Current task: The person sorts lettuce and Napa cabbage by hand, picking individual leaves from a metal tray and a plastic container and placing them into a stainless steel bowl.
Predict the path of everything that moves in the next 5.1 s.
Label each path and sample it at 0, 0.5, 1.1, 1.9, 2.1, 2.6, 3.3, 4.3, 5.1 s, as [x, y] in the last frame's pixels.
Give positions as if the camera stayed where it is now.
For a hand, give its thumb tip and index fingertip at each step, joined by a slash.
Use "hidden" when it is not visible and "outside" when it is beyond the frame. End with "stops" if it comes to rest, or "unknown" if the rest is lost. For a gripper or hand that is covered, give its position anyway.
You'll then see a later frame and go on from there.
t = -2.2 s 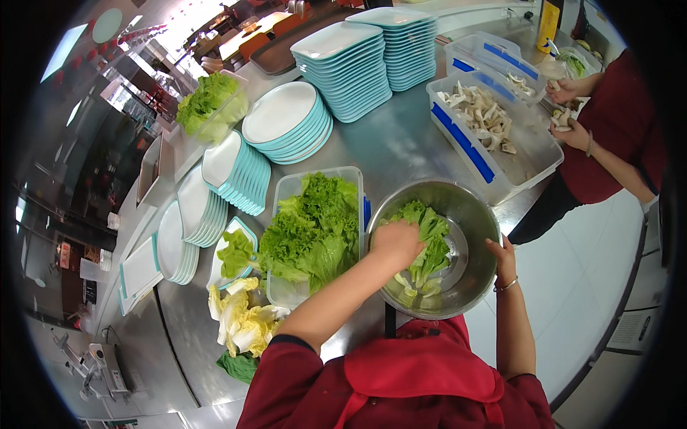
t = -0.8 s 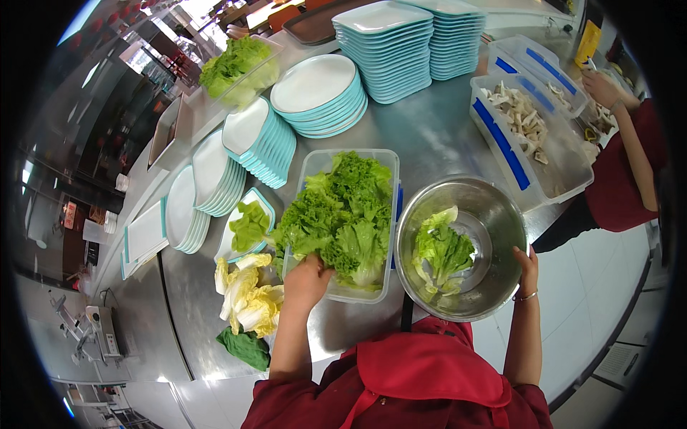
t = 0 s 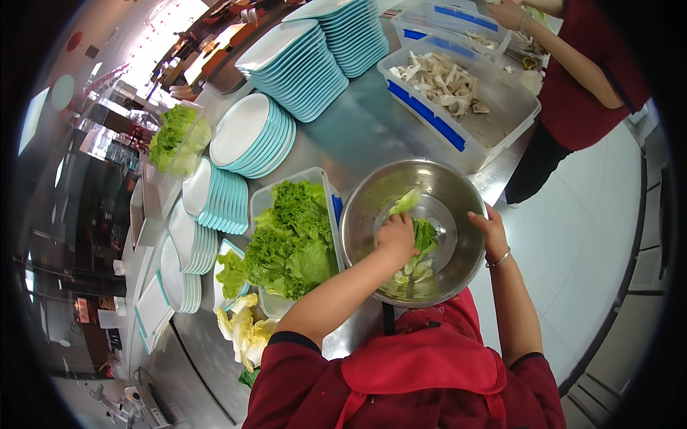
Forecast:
stainless steel bowl: [413, 233] [415, 232] [421, 232] [421, 232] [417, 233] [416, 231] [415, 231] hidden [433, 221]
large green lettuce leaf bunch: [419, 240] [388, 217] [305, 266] stops
pale lettuce leaf pieces: [405, 203] [405, 203] [405, 203] [405, 203] [405, 203] [405, 203] [423, 211] [213, 301] hidden
left hand: [415, 249]/[400, 213] [376, 217]/[366, 192] [286, 272]/[270, 264] [382, 263]/[385, 249] [388, 267]/[393, 260] [421, 262]/[421, 253] [417, 224]/[418, 216] [229, 304]/[224, 297] [254, 289]/[249, 284]

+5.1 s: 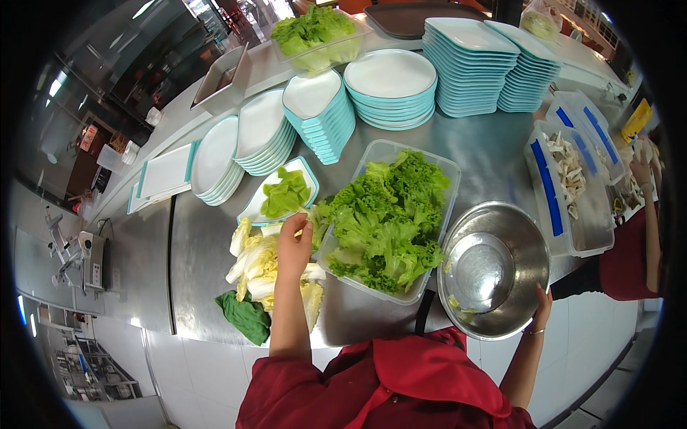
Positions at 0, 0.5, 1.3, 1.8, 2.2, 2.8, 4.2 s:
small lettuce scraps: [459, 306] [459, 306] [459, 306] [477, 312] [479, 315] [501, 265] hidden
left hand: [313, 227]/[308, 218] [357, 242]/[353, 241] [459, 275]/[456, 262] [472, 313]/[477, 303] [473, 314]/[477, 313] [491, 253]/[497, 254] [475, 306]/[488, 297]

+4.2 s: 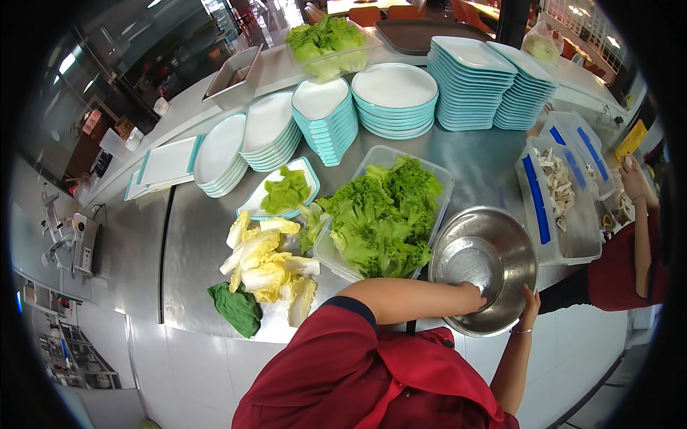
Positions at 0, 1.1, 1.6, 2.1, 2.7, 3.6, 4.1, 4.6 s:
stainless steel bowl: [483, 271] [483, 270] [485, 267] [487, 264] [502, 258] stops
clear blue-clipped container of lettuce: [384, 218] [384, 218] [384, 218] [388, 219] [407, 177] stops
bunch of green leaf trimmings: [311, 225] [311, 225] [311, 225] [311, 225] [311, 225] [328, 220] [333, 213] [332, 207]
left hand: [463, 311]/[476, 303] [337, 211]/[335, 207] [329, 233]/[321, 224] [327, 233]/[323, 229] [360, 211]/[361, 204] [328, 238]/[325, 222] [333, 208]/[326, 196] [333, 207]/[329, 194]

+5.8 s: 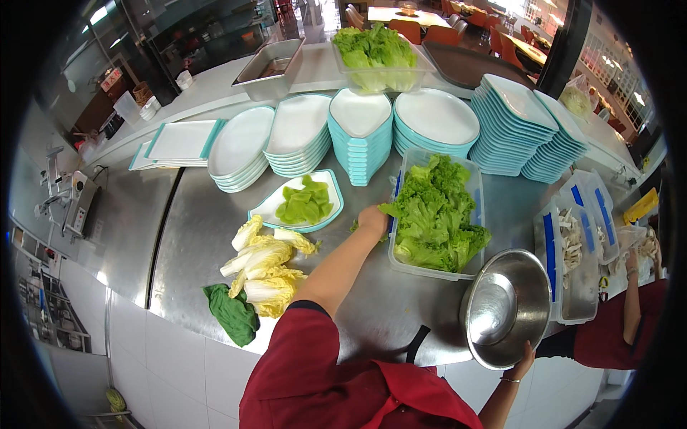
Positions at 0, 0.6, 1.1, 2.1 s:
clear blue-clipped container of lettuce: [437, 213] [423, 231] [416, 247] [416, 247]
bunch of green leaf trimmings: [370, 225] [355, 193] [324, 188] [244, 190]
left hand: [382, 218]/[382, 214] [360, 177]/[358, 178] [318, 158]/[321, 160] [223, 149]/[242, 128]
right hand: [529, 342]/[527, 334] [528, 343]/[527, 335] [527, 341]/[527, 333] [505, 350]/[503, 342]

